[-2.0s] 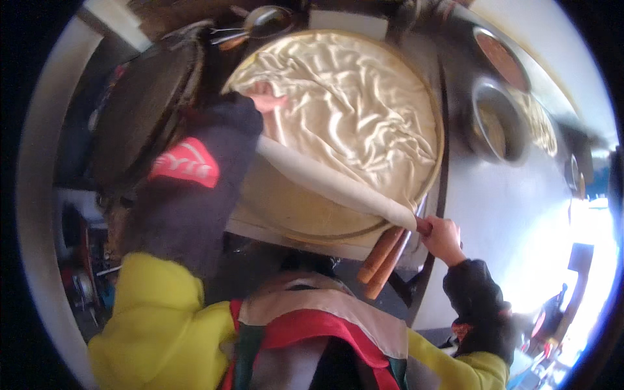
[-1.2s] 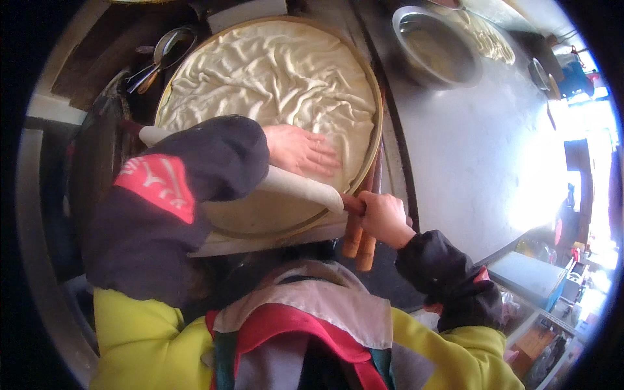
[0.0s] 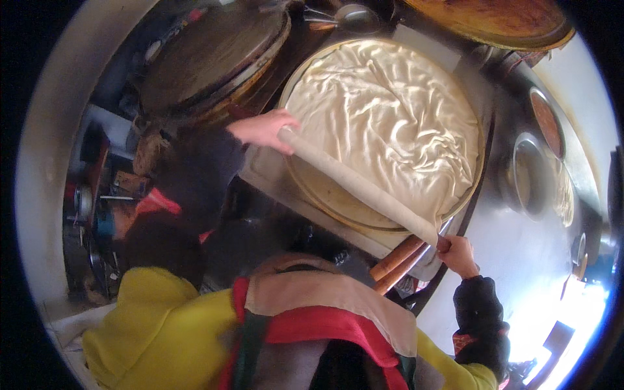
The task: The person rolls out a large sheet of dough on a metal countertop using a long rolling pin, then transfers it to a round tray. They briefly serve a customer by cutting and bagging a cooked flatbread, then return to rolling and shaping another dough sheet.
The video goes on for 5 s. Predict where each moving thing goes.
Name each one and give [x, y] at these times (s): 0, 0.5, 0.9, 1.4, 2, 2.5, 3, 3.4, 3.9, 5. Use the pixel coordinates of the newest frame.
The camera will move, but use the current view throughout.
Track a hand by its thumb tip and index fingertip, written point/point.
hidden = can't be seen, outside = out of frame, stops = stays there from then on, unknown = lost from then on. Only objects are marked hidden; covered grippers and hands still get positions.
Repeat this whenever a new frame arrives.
long wooden rolling pin: [356, 185] [371, 164] [403, 135] [510, 202] [510, 281] [493, 265] stops
large thin dough sheet: [380, 129] [385, 126] [391, 123] [399, 126] [399, 126] [386, 125] [385, 125] [367, 128] [364, 135] [374, 124]
left hand: [295, 144]/[296, 128] [331, 113]/[312, 110] [328, 107]/[321, 89] [301, 58]/[310, 28] [305, 78]/[316, 60] [330, 117]/[339, 114] [355, 101]/[354, 97] [308, 137]/[312, 125] [296, 184]/[300, 181] [325, 137]/[325, 138]
right hand: [441, 251]/[442, 245] [446, 235]/[448, 228] [474, 207]/[474, 201] [466, 321]/[470, 325] [469, 328]/[473, 330] [416, 189]/[420, 185] [423, 161]/[426, 163] [404, 218]/[410, 209] [376, 221]/[375, 213] [370, 189]/[373, 185]

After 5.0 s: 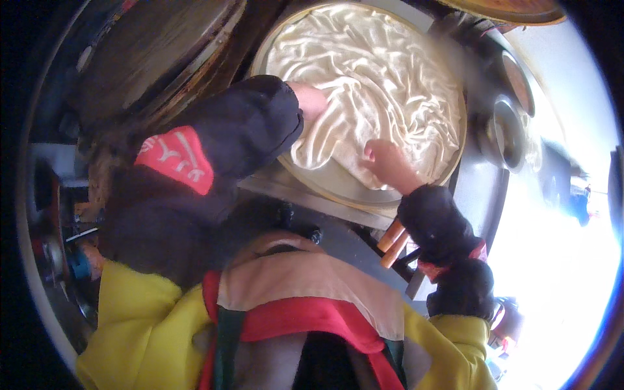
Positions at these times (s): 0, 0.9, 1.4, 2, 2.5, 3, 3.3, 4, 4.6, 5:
large thin dough sheet: [366, 93] [377, 104] [377, 109] [381, 114] [371, 104] [366, 99] stops
left hand: [315, 111]/[313, 112] [335, 115]/[335, 115] [346, 132]/[347, 133] [345, 120]/[367, 130] [314, 117]/[332, 115] [311, 137]/[323, 125] [310, 82]/[313, 78] [330, 104]/[352, 94] [342, 75]/[352, 61] [335, 76]/[341, 54]
right hand: [368, 161]/[370, 156] [396, 177]/[394, 172] [387, 200]/[385, 196] [440, 178]/[430, 156] [373, 170]/[352, 163] [368, 134]/[339, 117] [339, 76]/[327, 58] [380, 139]/[379, 124] [355, 121]/[357, 93] [342, 73]/[346, 51]

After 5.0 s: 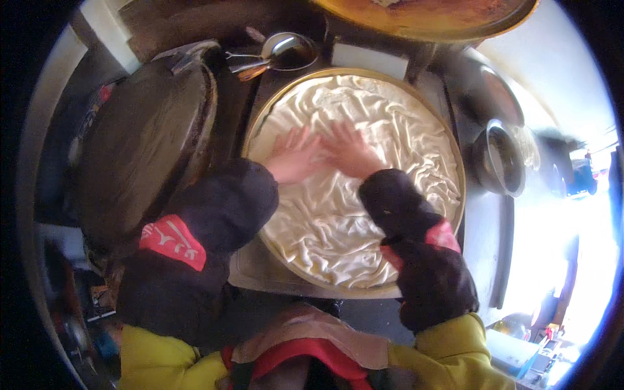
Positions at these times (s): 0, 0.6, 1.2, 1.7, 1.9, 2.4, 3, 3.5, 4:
left hand: [316, 169]/[315, 139] [365, 162]/[372, 139] [368, 245]/[395, 234] [346, 181]/[354, 157] [310, 157]/[300, 133] [308, 162]/[299, 141] [285, 162]/[285, 156] [286, 121]/[285, 113] [272, 77]/[268, 79]
right hand: [322, 161]/[319, 134] [423, 173]/[425, 153] [432, 232]/[431, 220] [421, 176]/[419, 156] [385, 140]/[382, 118] [342, 95]/[340, 88] [295, 105]/[284, 101] [305, 105]/[296, 103] [425, 167]/[427, 142]

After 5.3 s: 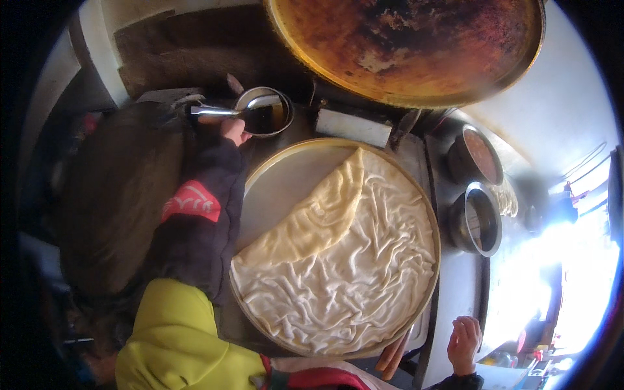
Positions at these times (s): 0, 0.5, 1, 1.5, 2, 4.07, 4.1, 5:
small metal oil pot with utensils: [264, 112] [256, 113] [251, 128] [251, 130] [265, 119] [268, 113] stops
left hand: [243, 120]/[247, 121] [225, 126]/[227, 123] [217, 136]/[218, 131] [217, 137]/[218, 135] [235, 131]/[236, 130] [314, 228]/[311, 196] [314, 228]/[312, 196] [280, 278]/[291, 255]
right hand: [457, 330]/[457, 325] [448, 328]/[447, 322] [444, 335]/[442, 329] [443, 335]/[443, 328] [432, 332]/[430, 325] [363, 209]/[367, 185] [364, 208]/[368, 184] [417, 241]/[425, 218]

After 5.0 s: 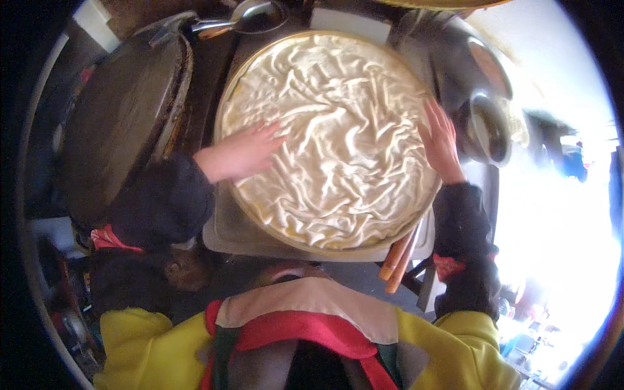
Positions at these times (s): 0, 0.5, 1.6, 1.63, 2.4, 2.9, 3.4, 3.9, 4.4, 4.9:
round hinged griddle lid: [439, 4] [439, 4] outside outside [430, 11] [422, 130] [438, 171] [458, 163] stops
left hand: [268, 162]/[280, 137] [247, 106]/[246, 83] unknown
right hand: [416, 126]/[424, 102] [441, 231]/[444, 219] [434, 228]/[437, 223] [435, 230]/[439, 223] [433, 220]/[434, 210] [462, 285]/[463, 274] [489, 312]/[491, 306] [493, 316]/[496, 311] [515, 274]/[516, 270] [541, 224]/[541, 219]

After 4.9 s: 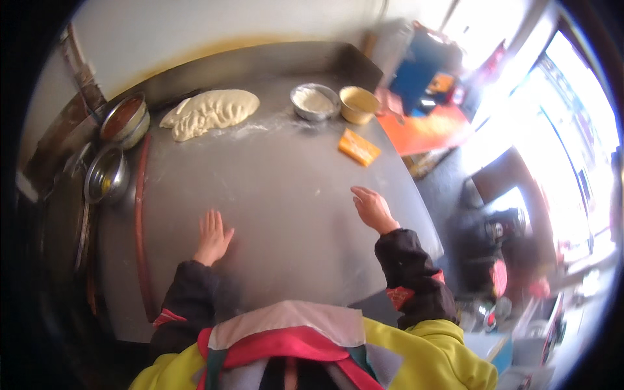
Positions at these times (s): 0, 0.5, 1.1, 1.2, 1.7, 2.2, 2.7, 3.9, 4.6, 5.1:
lump of dough: [210, 112] [210, 112] [210, 112] [210, 112] [210, 112] [210, 112] [210, 112] [204, 120] [183, 128] [178, 126]
orange plastic dough scraper: [359, 147] [359, 147] [359, 147] [359, 147] [359, 147] [359, 147] [359, 147] [223, 95] [185, 111] [166, 94]
left hand: [232, 233]/[217, 214] [235, 246]/[219, 225] [238, 239]/[220, 221] [237, 236]/[219, 219] [160, 271]/[147, 263] [171, 211]/[162, 202] [177, 205]/[169, 189] [173, 107]/[173, 106] [199, 126]/[197, 128] [158, 163]/[155, 164]
right hand: [355, 200]/[352, 192] [311, 112]/[310, 104] [293, 130]/[285, 128] [270, 160]/[261, 161] [238, 169]/[238, 170] [267, 159]/[261, 158] [326, 111]/[326, 99] [220, 85]/[223, 82] [183, 110]/[183, 107] [176, 91]/[175, 87]

